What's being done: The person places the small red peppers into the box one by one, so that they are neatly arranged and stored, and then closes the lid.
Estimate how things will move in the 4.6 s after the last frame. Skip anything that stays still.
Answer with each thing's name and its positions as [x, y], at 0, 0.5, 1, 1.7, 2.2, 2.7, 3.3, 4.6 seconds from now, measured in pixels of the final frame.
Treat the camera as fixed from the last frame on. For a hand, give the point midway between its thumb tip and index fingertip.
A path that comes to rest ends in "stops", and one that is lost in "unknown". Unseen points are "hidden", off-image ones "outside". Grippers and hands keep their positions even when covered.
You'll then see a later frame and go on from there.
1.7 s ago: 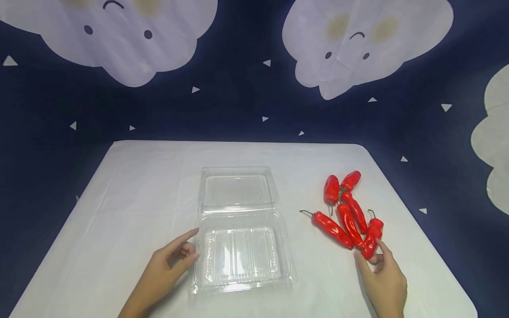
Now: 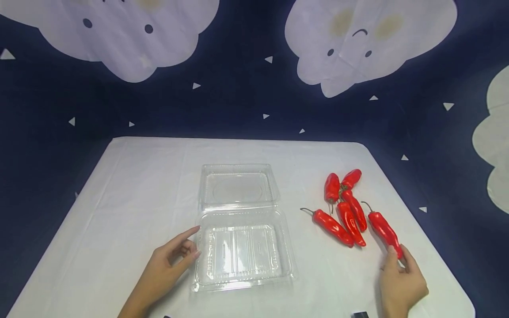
red pepper: [385, 232] [383, 233] [366, 223] [306, 208] [261, 224] [247, 226] [242, 228] [246, 230]
right hand: [403, 247] [398, 248] [381, 236] [324, 217] [280, 229] [262, 231] [258, 233] [295, 216]

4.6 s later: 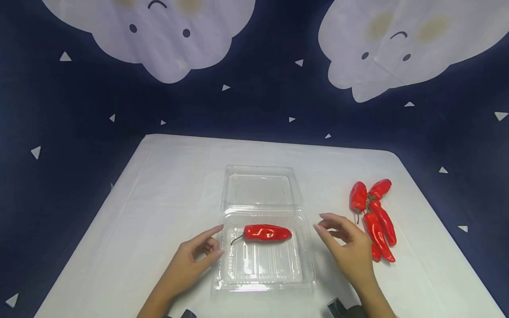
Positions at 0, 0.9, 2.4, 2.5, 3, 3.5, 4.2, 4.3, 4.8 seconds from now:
red pepper: [358, 238] [358, 238] [357, 238] [357, 238] [359, 236] [349, 227] [290, 236] [282, 239] [270, 248]
right hand: [320, 223] [376, 240] [363, 248] [364, 248] [370, 248] [364, 239] [305, 244] [299, 246] [284, 252]

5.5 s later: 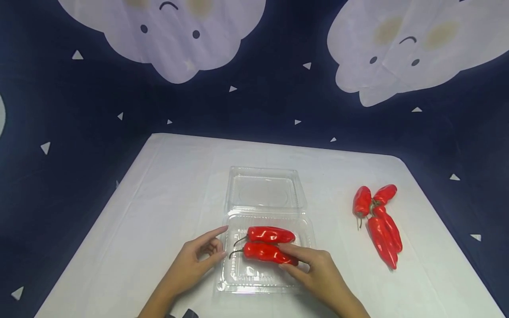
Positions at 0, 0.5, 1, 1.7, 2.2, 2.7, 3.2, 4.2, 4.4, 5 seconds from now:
right hand: [280, 258] [278, 259] [279, 254] [299, 251] [349, 238] [392, 242] [396, 250] [392, 255] [392, 255] [401, 250]

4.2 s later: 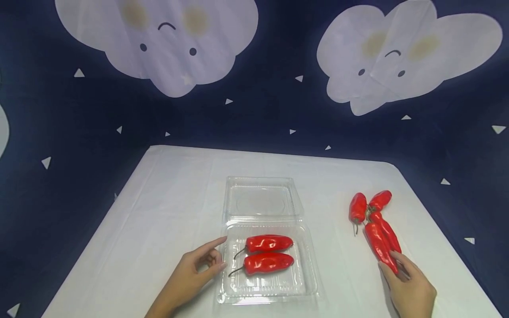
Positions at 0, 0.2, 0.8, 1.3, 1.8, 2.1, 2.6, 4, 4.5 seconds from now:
red pepper: [380, 246] [380, 246] [382, 242] [372, 237] [329, 242] [306, 248] [274, 278] stops
right hand: [390, 260] [390, 259] [398, 254] [388, 252] [344, 249] [320, 255] [290, 278] [306, 269] [393, 232]

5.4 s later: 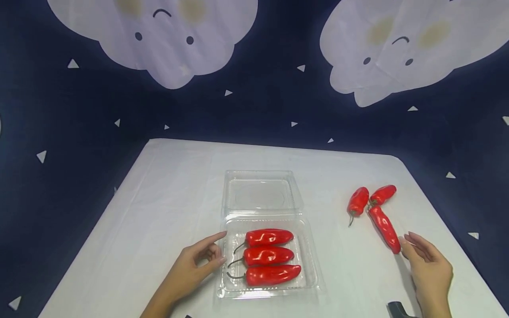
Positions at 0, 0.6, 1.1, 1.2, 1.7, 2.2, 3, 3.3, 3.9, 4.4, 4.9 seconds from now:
red pepper: [385, 229] [385, 228] [389, 226] [392, 225] [393, 227] [400, 230] [324, 225] [294, 235] [274, 237] [270, 232] [278, 244]
right hand: [409, 236] [393, 240] [405, 237] [407, 236] [411, 238] [417, 244] [345, 233] [315, 240] [292, 240] [288, 236] [298, 235]

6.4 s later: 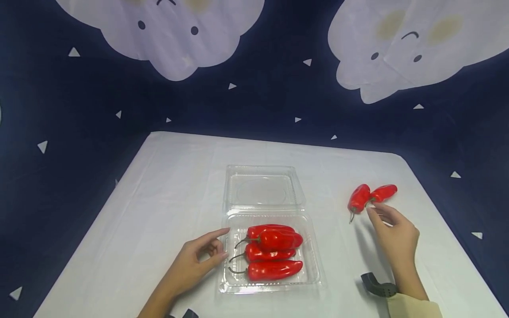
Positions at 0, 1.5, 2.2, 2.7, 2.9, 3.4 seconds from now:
red pepper: [359, 198] [354, 191] [344, 184] [336, 184] [331, 188] [311, 200]
right hand: [374, 208] [360, 199] [357, 194] [350, 196] [346, 201] [328, 214]

